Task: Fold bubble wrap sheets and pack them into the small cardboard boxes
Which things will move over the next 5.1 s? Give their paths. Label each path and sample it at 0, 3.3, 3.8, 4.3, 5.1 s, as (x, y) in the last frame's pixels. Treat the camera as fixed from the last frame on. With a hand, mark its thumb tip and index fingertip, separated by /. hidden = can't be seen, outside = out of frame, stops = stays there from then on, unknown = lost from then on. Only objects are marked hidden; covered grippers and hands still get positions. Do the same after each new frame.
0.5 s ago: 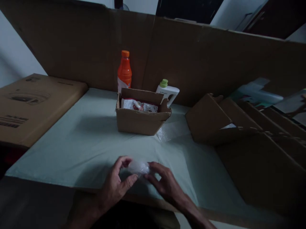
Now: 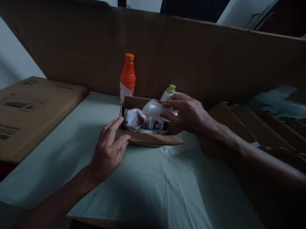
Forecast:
small cardboard box with snack packets: (146, 126) (276, 200) stops
bubble wrap sheet: (178, 149) (156, 111) (150, 108) (142, 107) (142, 107)
left hand: (125, 139)/(131, 137) (152, 108)/(150, 106) (147, 113)/(146, 102) (152, 131)/(151, 122) (162, 228)/(169, 215)

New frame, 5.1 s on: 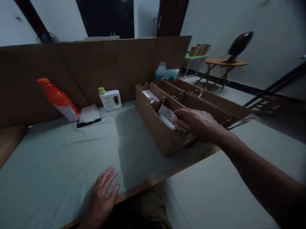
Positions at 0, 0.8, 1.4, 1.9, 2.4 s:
long bubble wrap strip: (168, 122) (99, 158) (86, 150) (89, 150) (86, 111)
left hand: (115, 185)/(118, 174) (78, 164)/(89, 160) (90, 156)/(92, 146) unknown
right hand: (173, 121)/(177, 118) (101, 158)/(104, 150) (81, 131)/(81, 129) (131, 128)/(131, 129) (116, 101)/(114, 99)

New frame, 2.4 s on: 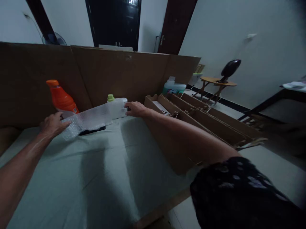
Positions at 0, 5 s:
left hand: (72, 117)/(64, 115) (93, 155)/(93, 150)
right hand: (129, 111)/(126, 108) (139, 120)/(136, 122)

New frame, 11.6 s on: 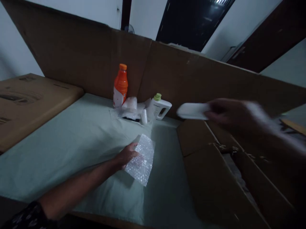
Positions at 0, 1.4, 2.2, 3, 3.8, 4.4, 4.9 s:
small cardboard box with snack packets: (227, 188) (227, 188) (221, 185) (155, 172) (106, 118) (104, 119) (103, 117)
bubble wrap sheet: (141, 159) hidden (142, 107) (142, 107) (142, 107) (142, 104) (159, 127)
long bubble wrap strip: (194, 111) hidden hidden hidden hidden hidden (144, 102)
left hand: (142, 156)/(141, 145) (104, 143)/(109, 142) (108, 153)/(110, 150) (114, 189)/(115, 164) (96, 131)/(91, 123) (96, 134)/(91, 128) (96, 133)/(91, 126)

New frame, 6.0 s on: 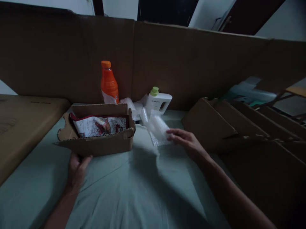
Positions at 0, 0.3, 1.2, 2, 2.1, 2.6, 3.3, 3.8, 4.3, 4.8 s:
small cardboard box with snack packets: (98, 132) (99, 132) (112, 122) stops
long bubble wrap strip: (160, 126) (157, 150) (159, 149) (135, 192) (134, 190) (133, 205) (136, 210) (131, 205) (130, 205) (128, 206)
left hand: (92, 153)/(86, 144) (87, 153)/(80, 150) (99, 155)/(92, 139) (121, 198)/(122, 180) (122, 201)/(124, 183) outside/(126, 205) outside outside outside outside
right hand: (170, 135)/(166, 132) (158, 147)/(154, 142) (156, 148)/(156, 137) (147, 178)/(151, 159) (146, 174)/(149, 156) (146, 171)/(143, 167) (139, 159)/(136, 156) (129, 148)/(128, 145) (131, 152)/(129, 143) (125, 167)/(124, 156)

